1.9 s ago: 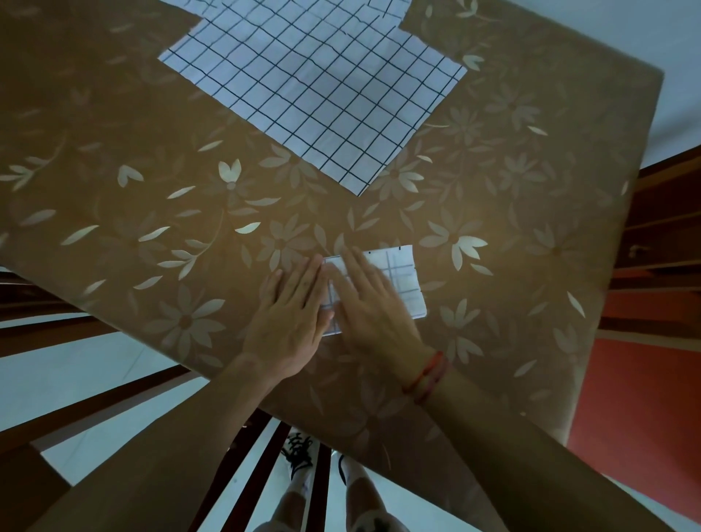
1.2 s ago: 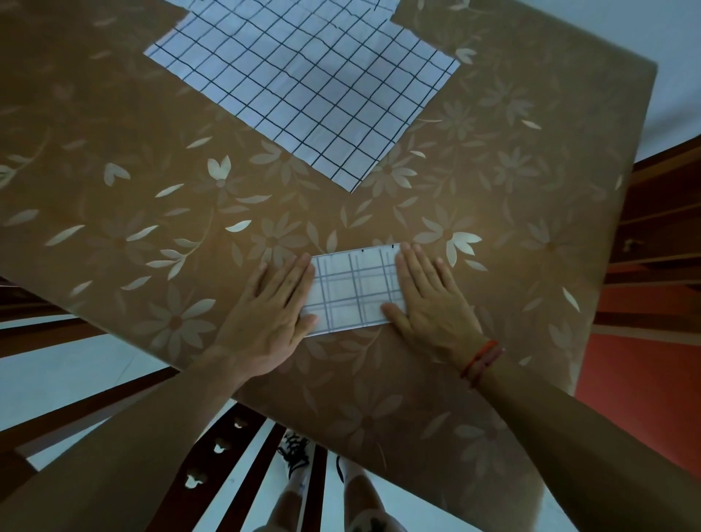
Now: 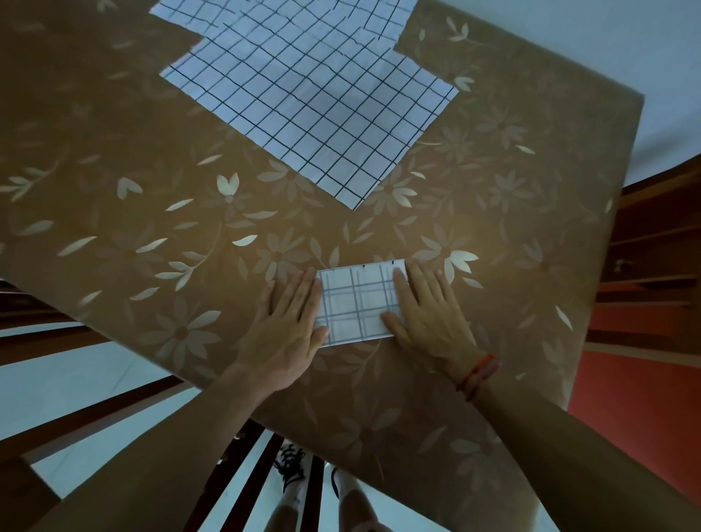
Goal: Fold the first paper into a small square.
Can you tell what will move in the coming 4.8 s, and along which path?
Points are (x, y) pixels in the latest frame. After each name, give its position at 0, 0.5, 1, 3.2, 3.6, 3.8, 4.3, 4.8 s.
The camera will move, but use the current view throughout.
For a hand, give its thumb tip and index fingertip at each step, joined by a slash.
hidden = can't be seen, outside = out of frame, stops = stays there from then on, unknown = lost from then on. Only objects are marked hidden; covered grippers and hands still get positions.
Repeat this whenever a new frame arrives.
left hand: (325, 322)/(313, 279) (326, 325)/(314, 281) (322, 328)/(315, 280) (329, 329)/(327, 332) (329, 325)/(328, 314) (332, 324)/(330, 314) (328, 314)/(320, 297) (324, 313)/(320, 307)

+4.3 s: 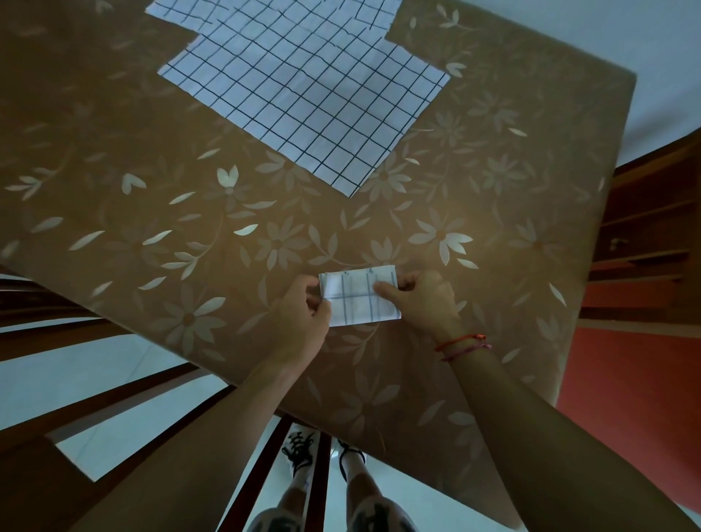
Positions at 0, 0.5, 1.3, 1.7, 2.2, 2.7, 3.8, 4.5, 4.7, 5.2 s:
small folded white grid paper: (359, 296) (356, 298) (355, 299) (352, 297) (356, 299) (357, 301) (405, 265) (480, 252) (471, 228) (448, 207)
left hand: (327, 296)/(320, 281) (323, 295)/(320, 290) (332, 316)/(331, 284) (335, 319)/(332, 284) (332, 316)/(332, 283) (324, 293)/(324, 278) (356, 217)/(363, 224) (435, 233)/(430, 224) (427, 214)/(429, 207) (417, 192)/(414, 188)
right hand: (379, 283)/(387, 289) (381, 279)/(392, 297) (365, 283)/(369, 262) (343, 312)/(348, 275) (371, 309)/(385, 269) (371, 307)/(383, 269) (443, 277)/(444, 266) (517, 273)/(515, 271) (500, 246)/(507, 243) (475, 221)/(477, 221)

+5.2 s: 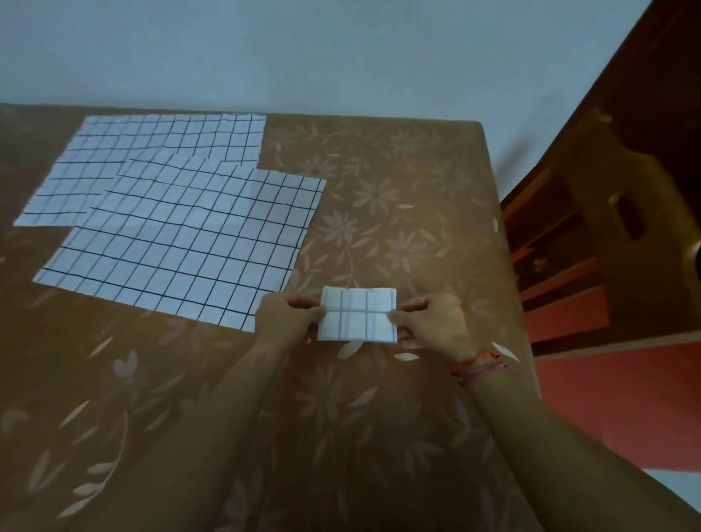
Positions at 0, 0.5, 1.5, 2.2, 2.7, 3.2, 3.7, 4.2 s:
small folded white grid paper: (358, 315) (381, 298) stops
left hand: (324, 310)/(320, 307) (349, 293)/(345, 291) (346, 280)/(342, 284) (365, 310)/(361, 281) (345, 273)/(342, 268) (352, 297)/(346, 300) unknown
right hand: (391, 316)/(394, 315) (412, 298)/(414, 297) (417, 278)/(424, 260) (394, 316)/(403, 279) (424, 272)/(425, 256) (419, 297)/(421, 300) (417, 298)/(417, 299) (417, 304)/(417, 302)

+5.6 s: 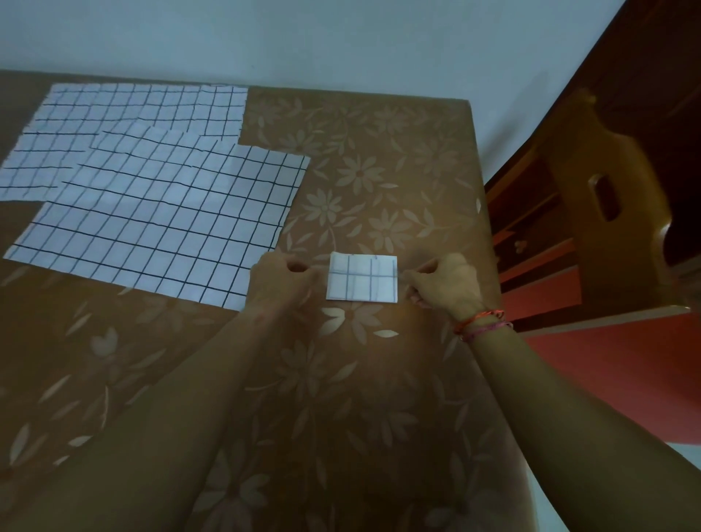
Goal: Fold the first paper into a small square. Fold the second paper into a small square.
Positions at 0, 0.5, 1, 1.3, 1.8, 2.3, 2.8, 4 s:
white paper sheet with black grid: (162, 208) (162, 208) (162, 208) (162, 208) (162, 208) (171, 217) (159, 228) (141, 427)
left hand: (318, 269)/(315, 284) (229, 344)/(201, 310) outside (64, 385)/(19, 328) (179, 302)/(148, 276) (209, 296)/(175, 265) (195, 313)/(194, 300) outside
right hand: (402, 270)/(405, 290) (349, 303)/(377, 247) (192, 389)/(221, 295) (187, 338)/(211, 264) (219, 294)/(226, 247) (230, 294)/(236, 277) (188, 302)/(201, 299) (279, 469)/(316, 453)

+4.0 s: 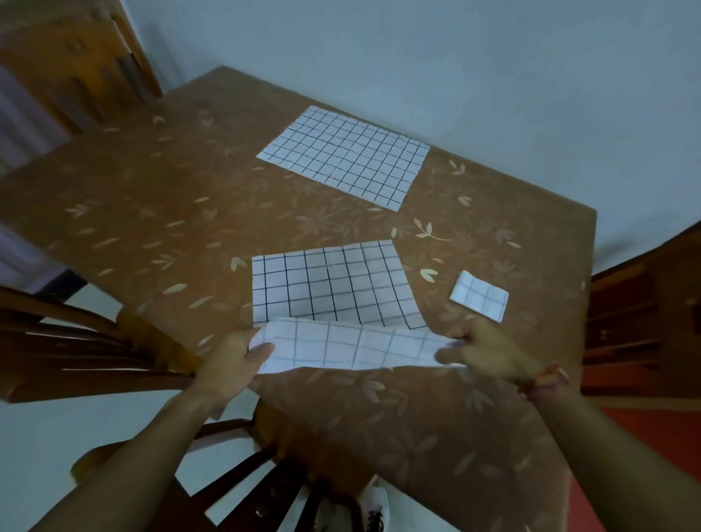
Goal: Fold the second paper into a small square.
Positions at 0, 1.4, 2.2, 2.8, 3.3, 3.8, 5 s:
white paper sheet with black grid: (340, 310) (356, 378) (359, 349) stops
left hand: (272, 343)/(276, 345) (289, 344)/(290, 336) (293, 312)/(291, 310) (293, 313)/(287, 310) (297, 312)/(286, 304) (295, 322)/(299, 319) (319, 375)/(311, 336)
right hand: (435, 355)/(454, 359) (430, 368)/(436, 374) (432, 331)/(439, 334) (433, 340)/(445, 334) (431, 339)/(444, 325) (321, 391)/(338, 356) (369, 410)/(397, 379)

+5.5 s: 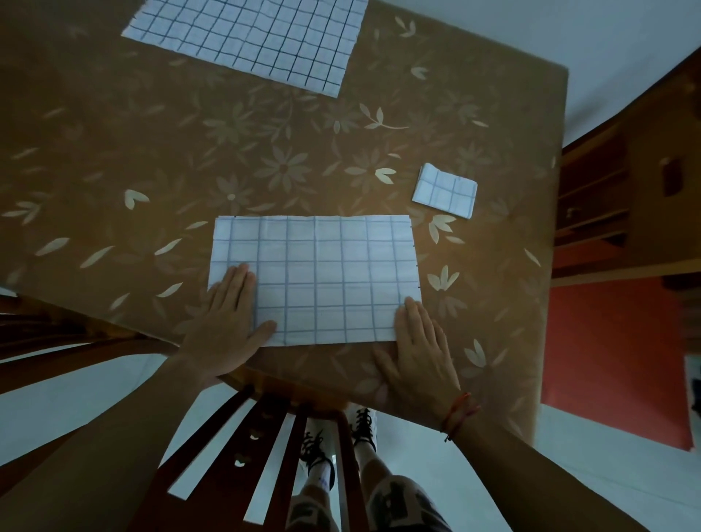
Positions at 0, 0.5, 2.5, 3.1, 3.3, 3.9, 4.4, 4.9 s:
white paper sheet with black grid: (315, 280) (315, 281) (331, 273) (323, 278) (320, 276) (322, 279) stops
left hand: (274, 319)/(249, 270) (351, 333)/(339, 307) (262, 296)/(259, 322) (266, 312)/(254, 296) (264, 306)/(251, 290) (272, 332)/(245, 295) (270, 335)/(249, 296) (288, 300)/(268, 266)
right hand: (381, 346)/(402, 309) (427, 343)/(423, 333) (376, 271)/(371, 269) (380, 275)/(382, 273) (377, 282)/(386, 283) stops

